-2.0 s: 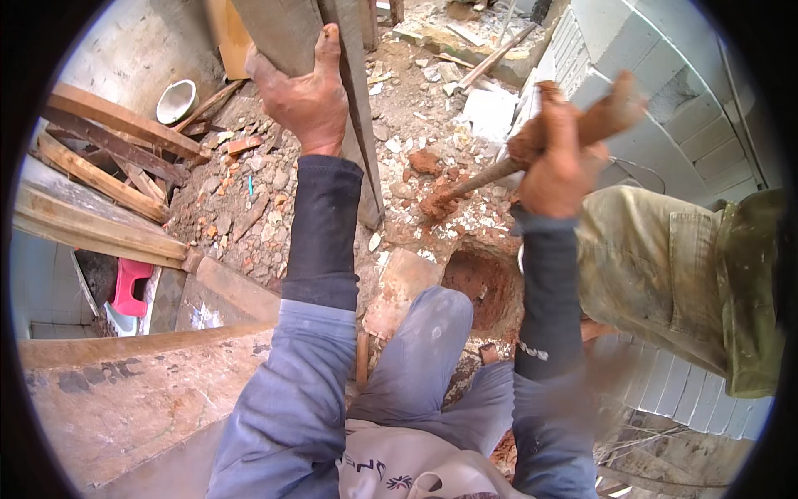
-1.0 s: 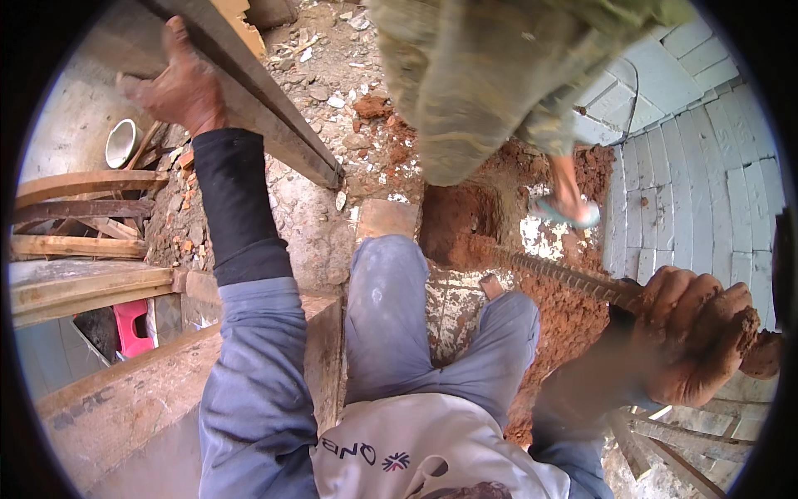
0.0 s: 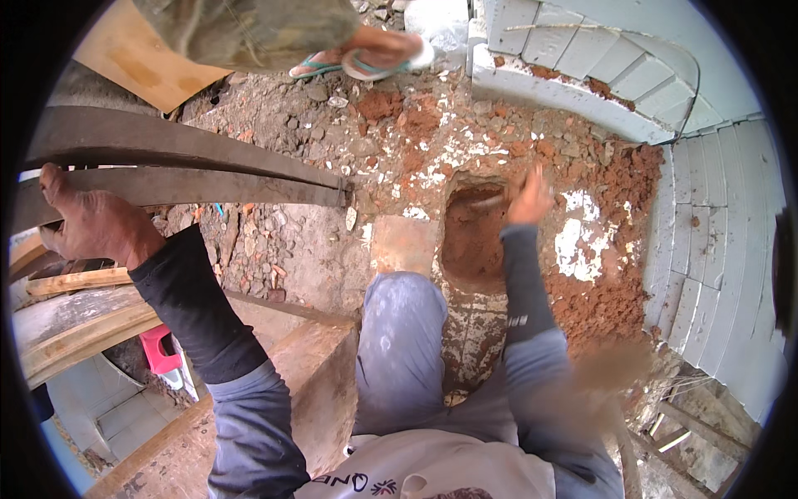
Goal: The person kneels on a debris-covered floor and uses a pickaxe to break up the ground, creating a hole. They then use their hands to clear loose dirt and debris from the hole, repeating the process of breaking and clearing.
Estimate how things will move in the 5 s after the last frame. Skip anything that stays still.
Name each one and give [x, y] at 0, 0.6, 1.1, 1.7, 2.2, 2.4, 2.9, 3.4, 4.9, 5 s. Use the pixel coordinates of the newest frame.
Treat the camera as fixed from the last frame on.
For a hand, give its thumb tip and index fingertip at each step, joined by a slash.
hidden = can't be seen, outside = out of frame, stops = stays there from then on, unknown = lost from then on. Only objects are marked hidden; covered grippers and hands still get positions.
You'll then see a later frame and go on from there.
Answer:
muddy steel digging bar: [501, 200] [485, 270] [607, 319] [500, 178] [493, 273] [543, 296] [543, 219] [528, 199] [468, 246] [475, 260]
left hand: [63, 165]/[56, 179] [58, 156]/[55, 184] [67, 171]/[57, 168] [53, 167]/[49, 190] [65, 145]/[57, 173] [67, 143]/[63, 165] [71, 161]/[62, 175] [60, 164]/[56, 176] [56, 174]/[54, 188] [57, 174]/[55, 189]
right hand: [517, 174]/[532, 164] [500, 271]/[493, 285] [771, 336]/[734, 359] [533, 117]/[523, 135] [511, 270]/[508, 262] [615, 258]/[587, 279] [585, 204]/[568, 206] [573, 158]/[559, 171] [489, 242]/[482, 260] [491, 263]/[484, 280]

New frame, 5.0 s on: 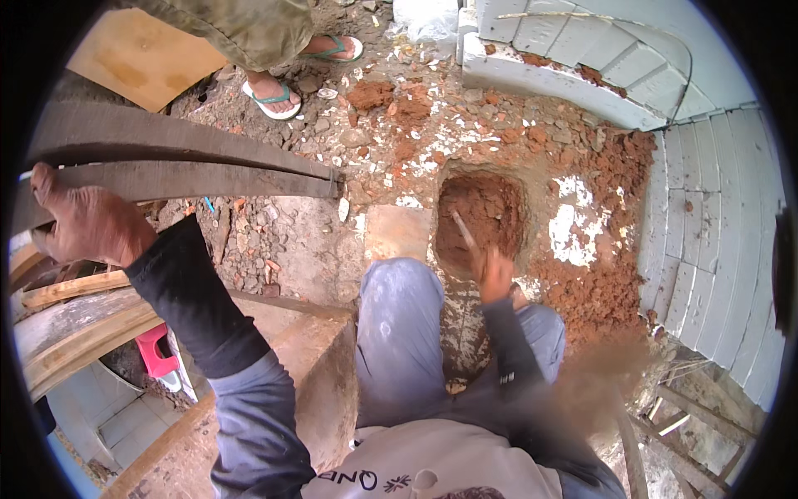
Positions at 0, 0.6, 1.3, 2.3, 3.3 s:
muddy steel digging bar: [471, 246] [613, 313] [451, 264] [498, 247] [473, 301]
left hand: [45, 169]/[43, 187] [53, 154]/[44, 169] [55, 163]/[48, 184] [49, 179]/[41, 183] unknown

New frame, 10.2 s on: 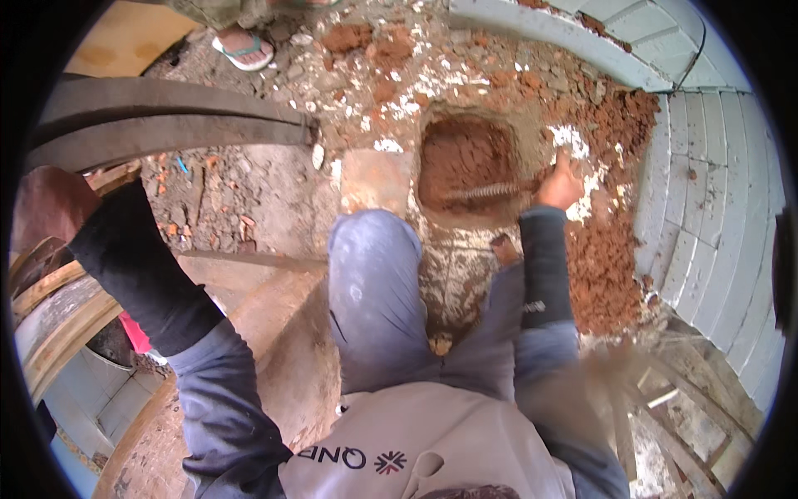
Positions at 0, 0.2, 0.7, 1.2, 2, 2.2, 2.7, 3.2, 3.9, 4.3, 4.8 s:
muddy steel digging bar: [505, 188] [490, 190] [454, 248] [575, 163] [450, 226] [456, 229] [512, 277] [757, 366] [730, 229] [706, 224] [695, 219]
right hand: [562, 142]/[564, 145] [531, 160]/[520, 167] [453, 288]/[454, 298] [680, 84]/[672, 131] [460, 213]/[457, 229] [466, 243]/[464, 255] [535, 282]/[536, 299] unknown

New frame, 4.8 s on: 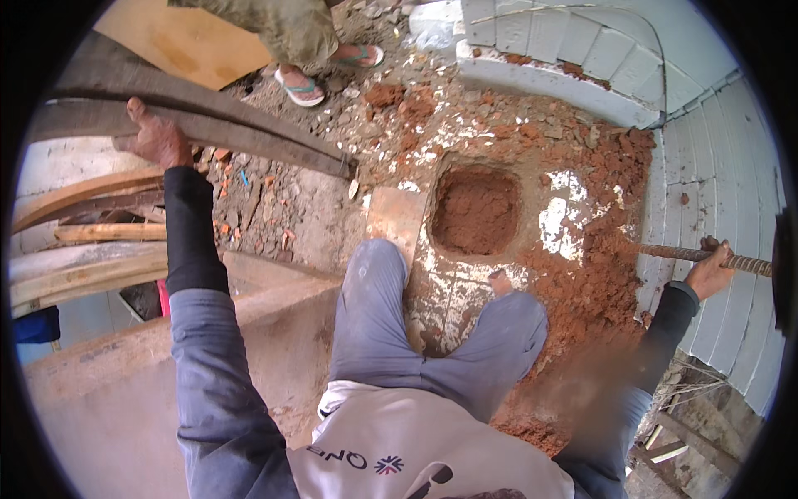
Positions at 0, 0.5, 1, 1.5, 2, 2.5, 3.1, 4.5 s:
muddy steel digging bar: [701, 256] [709, 271] [686, 309] stops
left hand: [153, 101]/[123, 123] [138, 106]/[128, 128] [410, 132]/[395, 115] [421, 140]/[411, 121] [418, 138]/[409, 120] stops
right hand: [724, 244]/[719, 242] [678, 250]/[690, 264] [495, 239]/[497, 240] [473, 214]/[489, 202] [471, 196]/[482, 193] [475, 201]/[485, 205] [471, 212]/[478, 219] [459, 202]/[464, 205]

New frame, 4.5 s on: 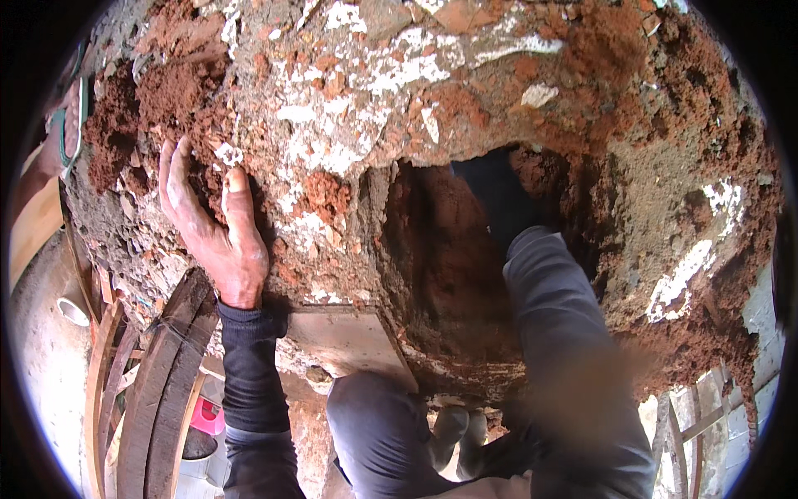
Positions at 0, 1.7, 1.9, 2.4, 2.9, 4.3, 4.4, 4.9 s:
left hand: [234, 171]/[184, 142] [231, 174]/[182, 141] [241, 173]/[189, 138] [251, 163]/[199, 133] [254, 161]/[196, 134] [240, 167]/[192, 139] stops
right hand: [432, 134]/[442, 129] [424, 181]/[429, 185] [427, 193]/[433, 195] [459, 251]/[471, 238] [643, 423]/[651, 415] [476, 187]/[497, 176] [473, 184]/[492, 174] [473, 188]/[488, 177]

